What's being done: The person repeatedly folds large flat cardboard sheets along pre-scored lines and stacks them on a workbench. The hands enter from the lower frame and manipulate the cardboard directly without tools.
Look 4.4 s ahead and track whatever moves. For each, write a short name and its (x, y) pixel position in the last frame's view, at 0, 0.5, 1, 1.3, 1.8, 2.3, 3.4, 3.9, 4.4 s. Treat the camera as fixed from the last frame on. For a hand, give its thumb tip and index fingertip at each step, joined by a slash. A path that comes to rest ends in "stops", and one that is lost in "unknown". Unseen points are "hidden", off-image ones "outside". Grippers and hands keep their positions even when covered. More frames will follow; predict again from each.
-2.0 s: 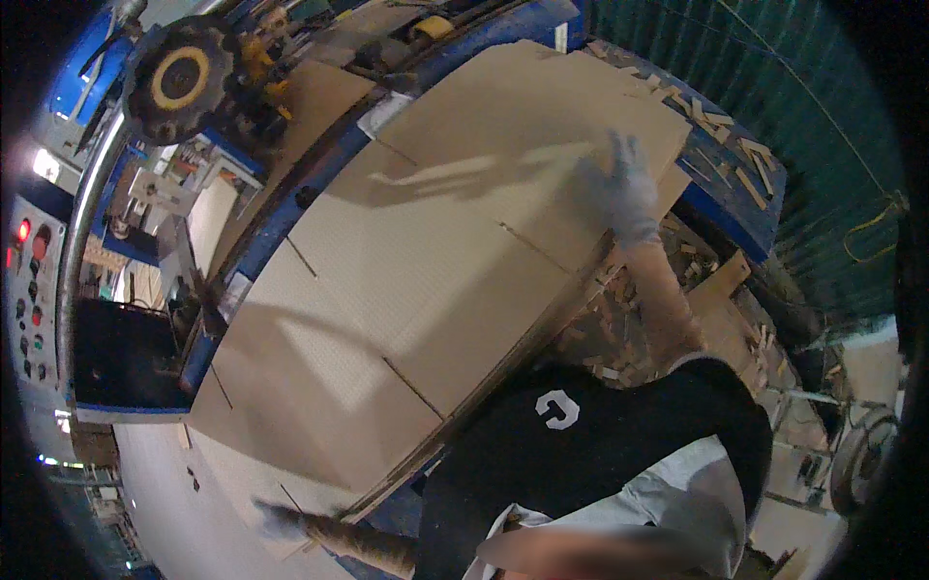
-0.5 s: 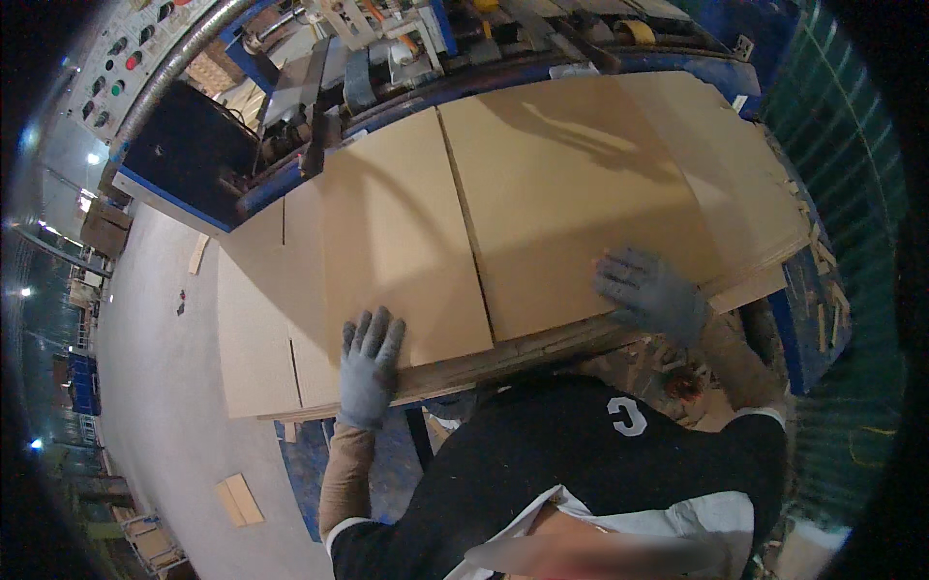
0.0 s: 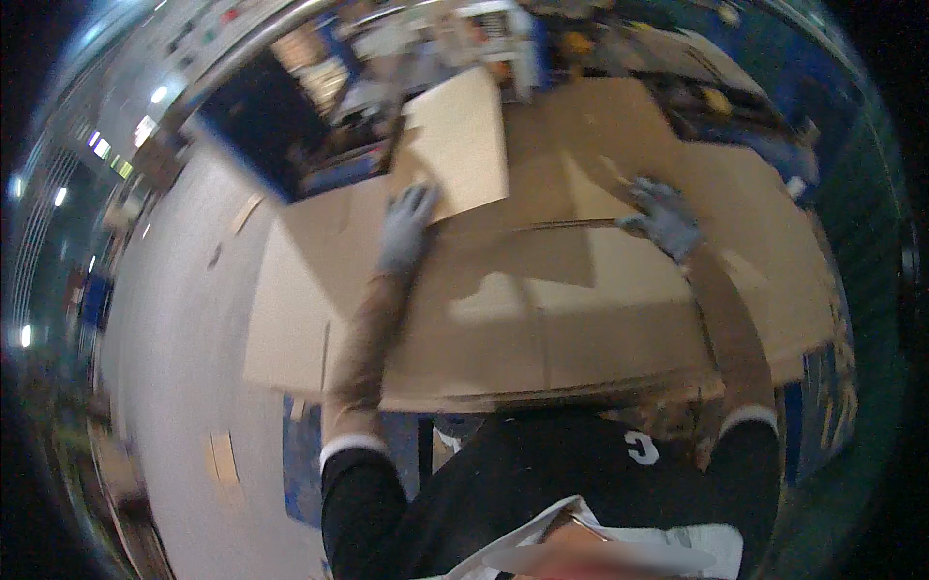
slotted brown cardboard sheet: (537, 157) (556, 126) (419, 67) hidden hidden hidden hidden hidden hidden
slotted brown cardboard sheet: (530, 297) (530, 297) (467, 289) (478, 273) (527, 299) (558, 273) (569, 71) hidden hidden
slotted brown cardboard sheet: hidden hidden hidden hidden hidden (766, 266) (503, 280) (495, 279) (480, 281)
left hand: (438, 221)/(436, 186) (410, 238)/(367, 220) (315, 341)/(284, 367) (271, 358)/(257, 356) (297, 376)/(293, 363) (434, 370)/(454, 338) (303, 325)/(273, 345) (266, 364)/(259, 356) (222, 323)/(225, 309)
right hand: (621, 218)/(628, 175) (638, 197)/(638, 181) (727, 261)/(734, 247) (770, 271)/(776, 263) (779, 357)/(795, 337) (646, 384)/(641, 356) (765, 305)/(783, 290) (794, 273)/(801, 266) (834, 280)/(838, 266)

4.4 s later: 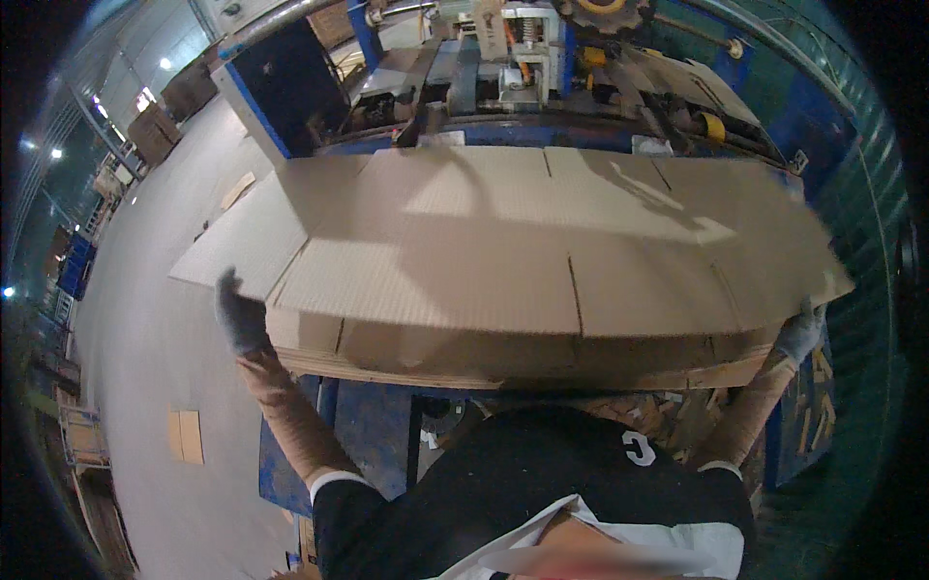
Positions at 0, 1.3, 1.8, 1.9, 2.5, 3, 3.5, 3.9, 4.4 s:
slotted brown cardboard sheet: (515, 236) (591, 171) (649, 113) (649, 113) hidden hidden hidden hidden hidden
slotted brown cardboard sheet: hidden (605, 256) (605, 256) (605, 256) (586, 260) (592, 260) (612, 265) (616, 261) (543, 272)
left hand: (221, 275)/(225, 262) (448, 252)/(460, 218) (425, 188)/(407, 154) (352, 228)/(325, 214) (262, 311)/(247, 330) (293, 292)/(270, 287) (280, 283)/(261, 280) (218, 318)/(207, 314) (323, 336)/(315, 317)
right hand: (816, 285)/(820, 275) (634, 275)/(647, 232) (649, 224)/(663, 215) (704, 249)/(720, 237) (764, 381)/(770, 382) (731, 368)/(734, 371) (743, 370)/(747, 379) (792, 377)/(794, 346) (705, 374)/(711, 342)

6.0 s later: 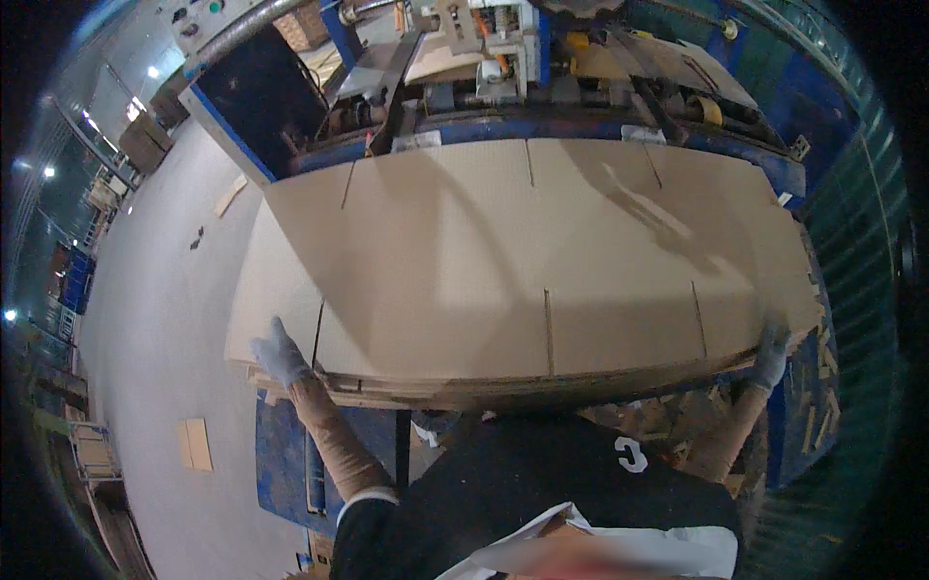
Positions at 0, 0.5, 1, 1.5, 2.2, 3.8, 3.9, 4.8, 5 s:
slotted brown cardboard sheet: (515, 258) (508, 256) (532, 271) (554, 267) (543, 151) hidden hidden hidden hidden
slotted brown cardboard sheet: hidden hidden hidden (764, 281) (764, 281) (549, 293) (548, 293) (542, 142) (552, 110)
left hand: (272, 313)/(254, 337) (230, 341)/(225, 333) (212, 315)/(209, 303) (425, 367)/(447, 334) (429, 205)/(436, 170) (343, 367)/(337, 335) (367, 369)/(365, 332) (426, 189)/(417, 156) (390, 208)/(346, 182)
right hand: (769, 329)/(777, 316) (787, 308)/(803, 303) (825, 291)/(840, 279) (634, 381)/(621, 364) (626, 224)/(633, 187) (657, 398)/(658, 375) (634, 402)/(628, 381) (581, 205)/(596, 168) (631, 238)/(644, 213)

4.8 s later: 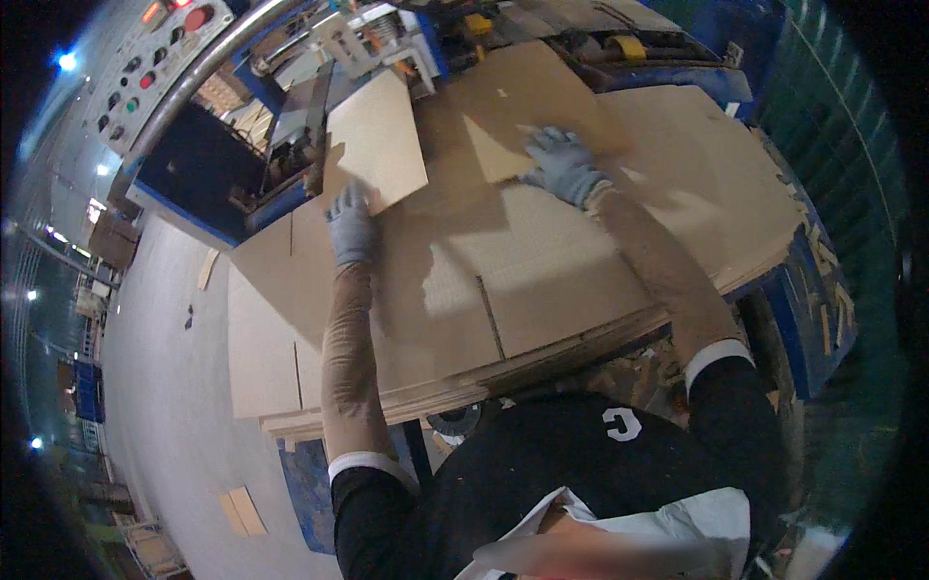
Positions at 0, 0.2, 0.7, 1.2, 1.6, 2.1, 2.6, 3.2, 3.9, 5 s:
slotted brown cardboard sheet: (464, 130) (464, 97) hidden hidden hidden hidden hidden hidden hidden hidden
slotted brown cardboard sheet: (486, 261) (486, 261) (493, 248) (470, 272) (477, 272) (484, 237) (458, 160) (469, 58) hidden hidden
slotted brown cardboard sheet: hidden hidden hidden hidden (718, 189) (718, 189) (718, 189) (718, 189) (484, 236) (475, 174)
left hand: (371, 210)/(353, 182) (341, 238)/(295, 227) (259, 370)/(248, 397) (238, 409)/(226, 399) (310, 385)/(302, 367) (399, 359)/(412, 322) (376, 259)/(375, 224) (262, 345)/(234, 362) (213, 391)/(207, 377) (375, 288)/(383, 253)
right hand: (520, 179)/(525, 138) (578, 195)/(586, 167) (734, 234)/(759, 231) (800, 194)/(812, 171) (623, 342)/(603, 323) (593, 324)/(583, 274) (577, 226)/(569, 173) (703, 210)/(726, 187) (771, 180)/(776, 171) (614, 233)/(609, 191)

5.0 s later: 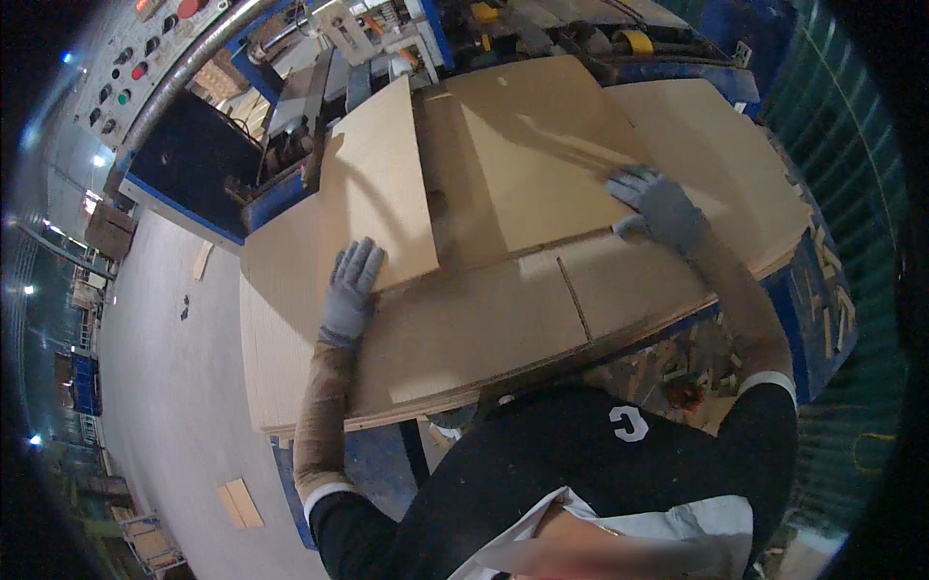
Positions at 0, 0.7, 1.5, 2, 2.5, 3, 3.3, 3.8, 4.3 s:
slotted brown cardboard sheet: (479, 167) (494, 45) hidden hidden hidden hidden hidden hidden hidden
slotted brown cardboard sheet: (508, 297) (537, 224) (499, 241) (507, 267) (492, 208) (465, 103) (470, 56) hidden hidden
slotted brown cardboard sheet: hidden hidden (488, 241) (488, 241) (488, 241) (488, 241) (488, 241) (480, 244) (505, 266)
left hand: (374, 283)/(383, 247) (257, 367)/(242, 385) (229, 413)/(231, 411) (340, 397)/(325, 373) (377, 343)/(382, 303) (373, 196)/(346, 170) (279, 342)/(249, 364) (227, 412)/(213, 397) (274, 398)/(266, 381)
right hand: (620, 231)/(616, 188) (733, 237)/(750, 227) (797, 141)/(800, 127) (662, 342)/(645, 326) (644, 279)/(636, 235) (587, 153)/(584, 125) (746, 211)/(746, 203) (758, 227)/(774, 212) (772, 278)/(780, 259)

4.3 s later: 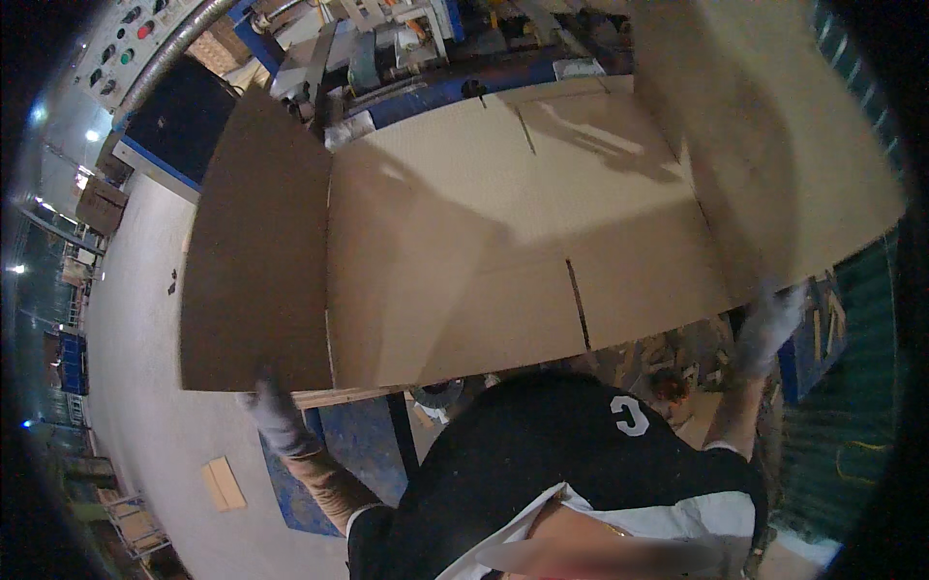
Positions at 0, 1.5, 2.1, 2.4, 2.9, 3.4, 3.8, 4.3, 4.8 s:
slotted brown cardboard sheet: (508, 232) (500, 22) hidden hidden hidden hidden hidden hidden hidden
slotted brown cardboard sheet: hidden (551, 195) (524, 206) (509, 221) (509, 220) (472, 125) (453, 62) hidden hidden
slotted brown cardboard sheet: hidden hidden hidden hidden (732, 180) (732, 180) (732, 180) (483, 215) (499, 221)
left hand: (261, 368)/(253, 350) (260, 322)/(229, 346) (237, 380)/(221, 374) (236, 354)/(232, 341) (407, 346)/(427, 311) (375, 225)/(368, 183) (364, 189)/(324, 157) (248, 363)/(236, 379) (238, 355)/(230, 344)
right hand: (768, 268)/(777, 251) (718, 214)/(743, 204) (781, 196)/(783, 191) (794, 229)/(802, 211) (641, 322)/(628, 296) (603, 197)/(600, 151) (610, 155)/(610, 129) (742, 219)/(754, 217) (803, 191)/(808, 173)

